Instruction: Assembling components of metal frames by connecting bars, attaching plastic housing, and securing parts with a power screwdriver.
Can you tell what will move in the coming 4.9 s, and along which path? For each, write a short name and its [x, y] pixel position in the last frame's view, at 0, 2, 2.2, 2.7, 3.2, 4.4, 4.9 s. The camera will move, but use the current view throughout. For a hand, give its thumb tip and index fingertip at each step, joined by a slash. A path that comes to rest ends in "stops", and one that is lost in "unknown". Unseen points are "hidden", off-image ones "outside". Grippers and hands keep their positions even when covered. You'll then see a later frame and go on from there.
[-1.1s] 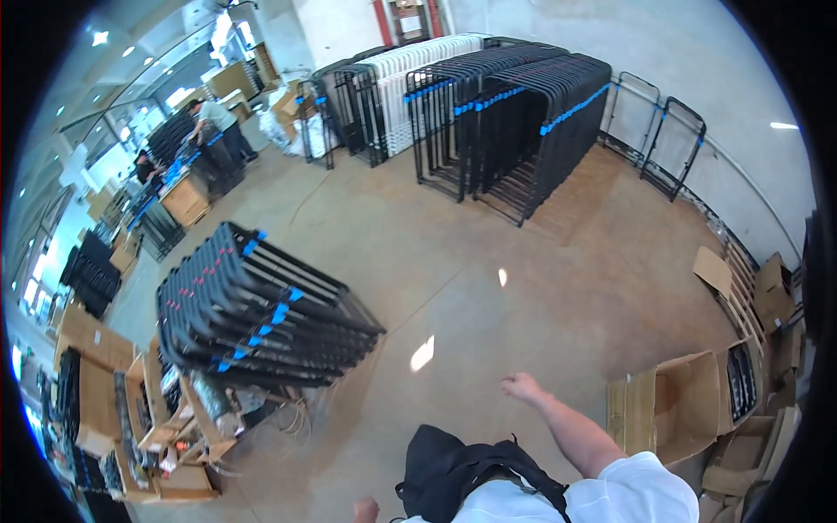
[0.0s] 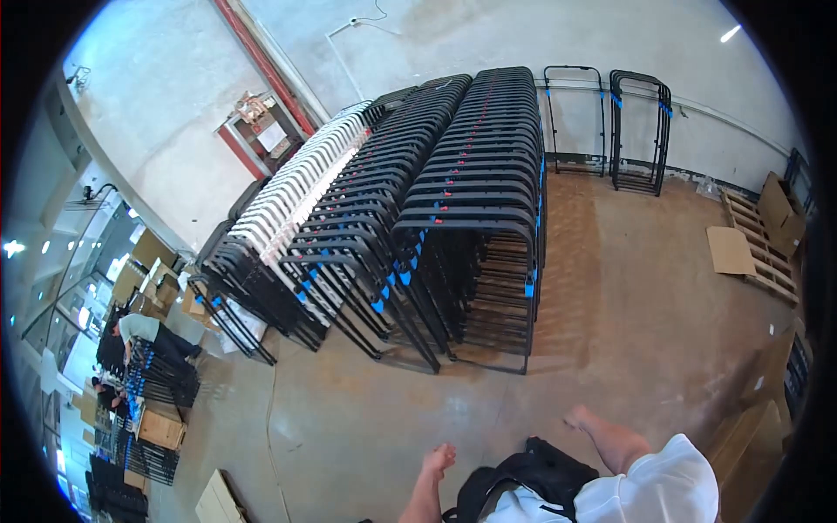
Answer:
bundle of black metal frames: [468, 248] [517, 285] [514, 324] [589, 383] [679, 421] [616, 496] [534, 508]
left hand: [455, 434]/[460, 438] [436, 229]/[442, 206] [424, 319]/[420, 287] [601, 505]/[566, 496] unknown
right hand: [572, 421]/[576, 427] [588, 202]/[572, 185] [564, 207]/[542, 199] [564, 199]/[531, 210] [629, 217]/[604, 245] [595, 225]/[547, 249] [449, 260]/[388, 305]

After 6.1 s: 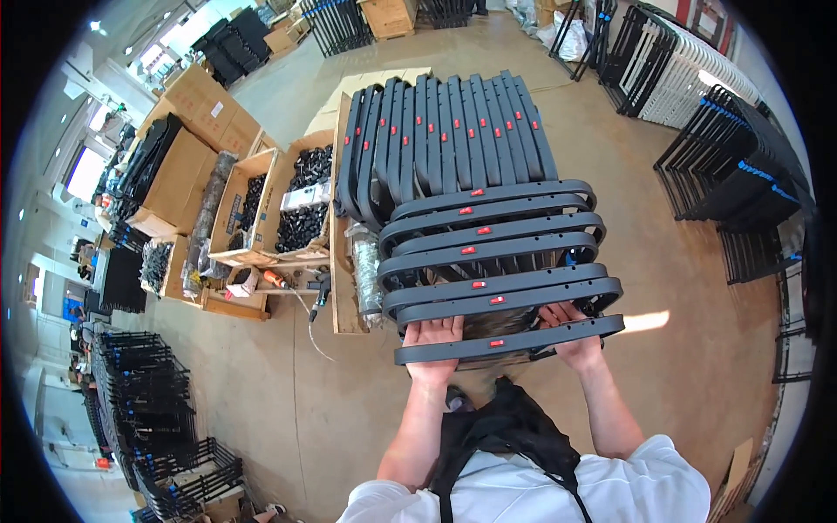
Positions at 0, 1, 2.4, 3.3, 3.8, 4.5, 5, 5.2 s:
bundle of black metal frames: [497, 268] [459, 225] [501, 269] stops
bundle of black metal frames: [702, 154] [702, 154] [702, 154] [702, 154] [702, 154] [758, 115] stops
left hand: [415, 313]/[429, 288] [403, 265]/[416, 242] [484, 374]/[485, 373] [620, 269]/[615, 269] [697, 148]/[694, 153] [737, 107]/[744, 112] stops
right hand: [583, 301]/[561, 295] [587, 250]/[569, 246] [591, 350]/[584, 353] [679, 385]/[676, 389] [727, 224]/[724, 225] [758, 154]/[756, 151] [772, 169]/[771, 165] [773, 168]/[774, 164]

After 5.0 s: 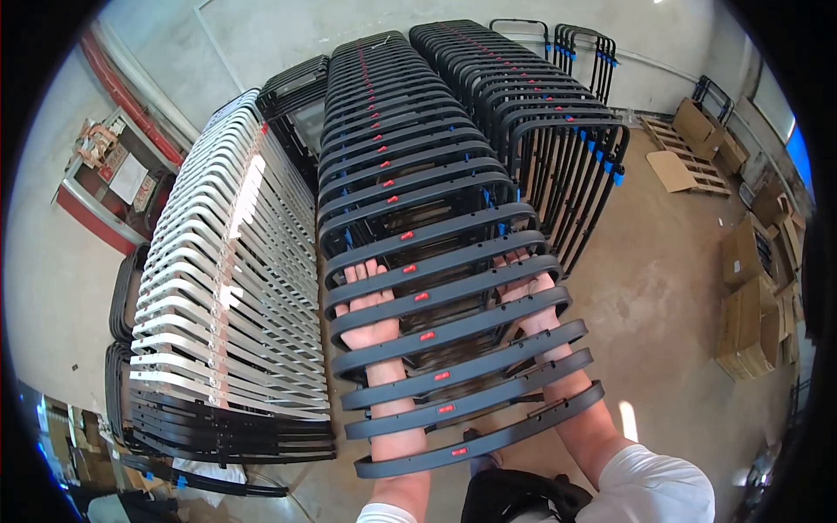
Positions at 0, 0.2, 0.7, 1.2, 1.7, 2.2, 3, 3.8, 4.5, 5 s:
bundle of black metal frames: [458, 333] [462, 366] [488, 407] [521, 428] [623, 477] [672, 497] [687, 474] [679, 498] outside outside
left hand: [339, 300]/[352, 263] [347, 333]/[365, 294] [395, 426]/[400, 379] outside unknown
right hand: [536, 255]/[517, 243] [554, 269]/[535, 245] [592, 293]/[570, 272] [546, 321]/[512, 328] [654, 457]/[656, 509] outside outside unknown

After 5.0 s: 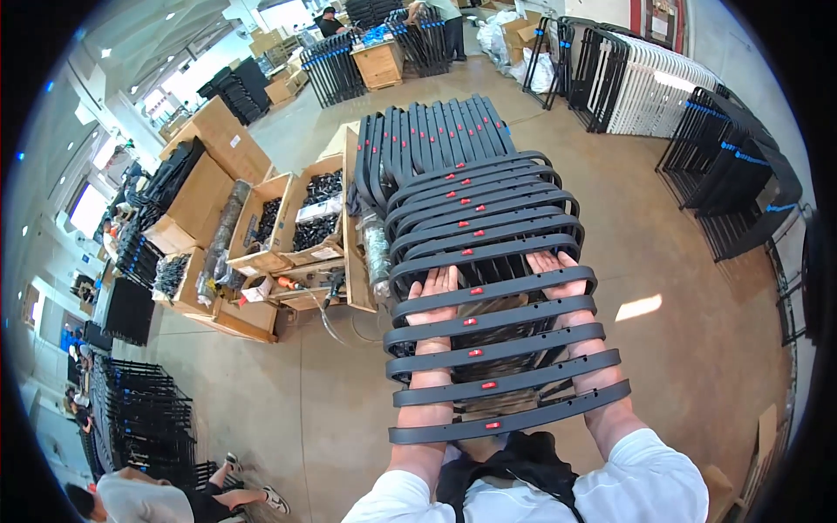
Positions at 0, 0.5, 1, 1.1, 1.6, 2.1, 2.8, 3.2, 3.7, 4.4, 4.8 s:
bundle of black metal frames: [497, 327] [495, 326] [497, 319] [488, 311] [485, 306] [491, 286] [487, 283] [490, 282] [483, 277] [484, 282] [490, 276]
left hand: [418, 284]/[437, 262] [433, 277]/[453, 266] [439, 266]/[454, 261] [433, 269]/[448, 263] [420, 359]/[438, 346] [434, 302]/[456, 285] [433, 331]/[444, 318] [413, 338]/[427, 329] [407, 328]/[425, 322] [413, 351]/[430, 344] [425, 336]/[444, 342]
right hand: [563, 249]/[547, 243] [555, 236]/[536, 236] [531, 259]/[519, 259] [527, 273]/[516, 273] [545, 341]/[521, 335] [593, 294]/[576, 286] [568, 309]/[549, 306] [559, 309]/[541, 321] [547, 307]/[531, 317] [551, 321]/[535, 326] [553, 303]/[537, 307]

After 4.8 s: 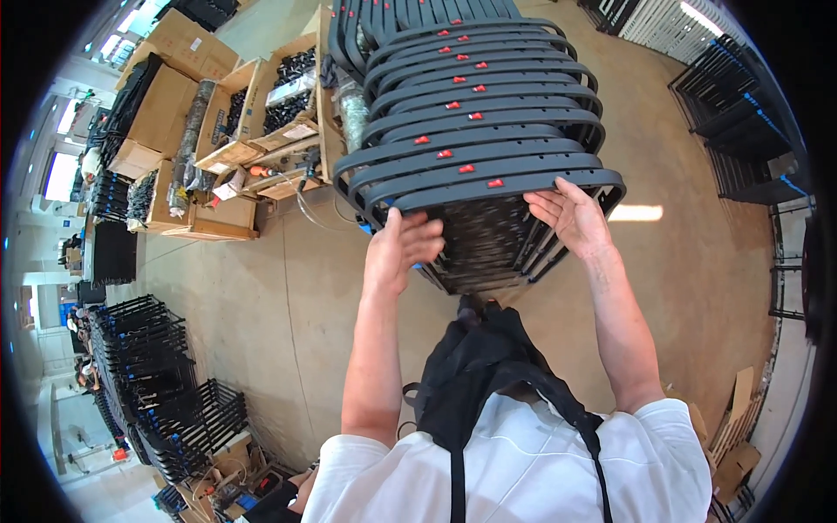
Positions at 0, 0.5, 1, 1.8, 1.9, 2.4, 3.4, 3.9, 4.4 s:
bundle of black metal frames: [477, 144] [487, 144] [486, 171] [490, 185] stops
bundle of black metal frames: [760, 161] [760, 161] [760, 161] [760, 161] [760, 161] [760, 161] [760, 161] [784, 152] [784, 144]
left hand: [398, 211]/[423, 220] [336, 171]/[362, 163] [329, 205]/[333, 195] [431, 184]/[417, 181] [465, 178]/[453, 177] [612, 193]/[606, 197] [753, 121]/[751, 126] unknown
right hand: [561, 178]/[540, 182] [558, 173]/[537, 173] [566, 190]/[544, 184] [671, 290]/[662, 295] [679, 290]/[671, 294] [690, 294]/[685, 297] [773, 168]/[769, 168] unknown

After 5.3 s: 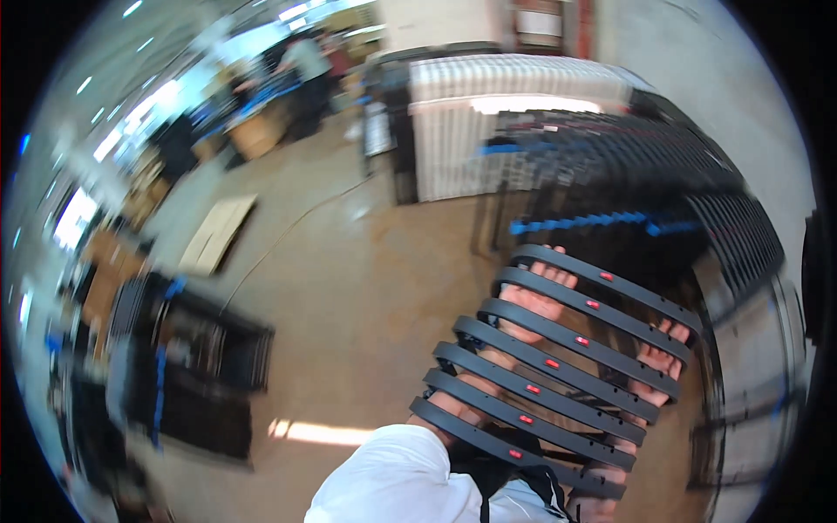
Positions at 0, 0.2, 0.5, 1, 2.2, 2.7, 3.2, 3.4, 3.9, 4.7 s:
bundle of black metal frames: [556, 369] [543, 379] [545, 411] [474, 459] outside [289, 520] [249, 513] [244, 503] [253, 449] [252, 431]
left hand: [521, 265]/[548, 247] [452, 326]/[479, 291] [434, 520]/[445, 477] outside outside [119, 512]/[109, 486] [101, 486]/[92, 468] [100, 477]/[92, 461] [117, 423]/[118, 405] [112, 381]/[116, 368]

